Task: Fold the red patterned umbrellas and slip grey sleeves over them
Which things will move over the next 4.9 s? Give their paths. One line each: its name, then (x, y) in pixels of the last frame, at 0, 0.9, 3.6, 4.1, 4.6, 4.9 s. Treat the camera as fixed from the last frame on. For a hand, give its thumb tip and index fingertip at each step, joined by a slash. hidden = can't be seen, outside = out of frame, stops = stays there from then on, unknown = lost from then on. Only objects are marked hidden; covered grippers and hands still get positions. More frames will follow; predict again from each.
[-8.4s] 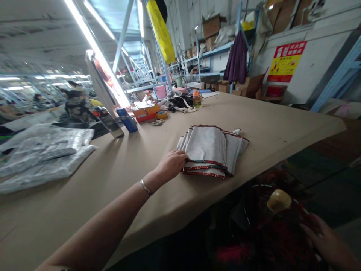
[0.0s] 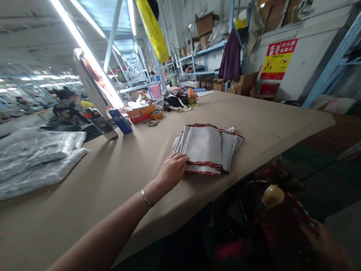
red patterned sleeve with grey lining: (203, 145) (228, 146) (252, 197) hidden hidden hidden
left hand: (186, 163)/(191, 162) (204, 162)/(206, 163) (247, 196)/(244, 188) (227, 156)/(228, 149) (186, 164)/(190, 164) (187, 157)/(188, 161)
right hand: (303, 219)/(304, 216) (251, 165)/(248, 158) unknown

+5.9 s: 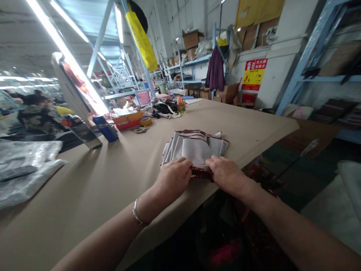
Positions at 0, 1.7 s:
red patterned sleeve with grey lining: (197, 156) (249, 205)
left hand: (188, 169)/(191, 171) (245, 196)/(242, 187)
right hand: (213, 168)/(210, 169) (246, 199)/(243, 206)

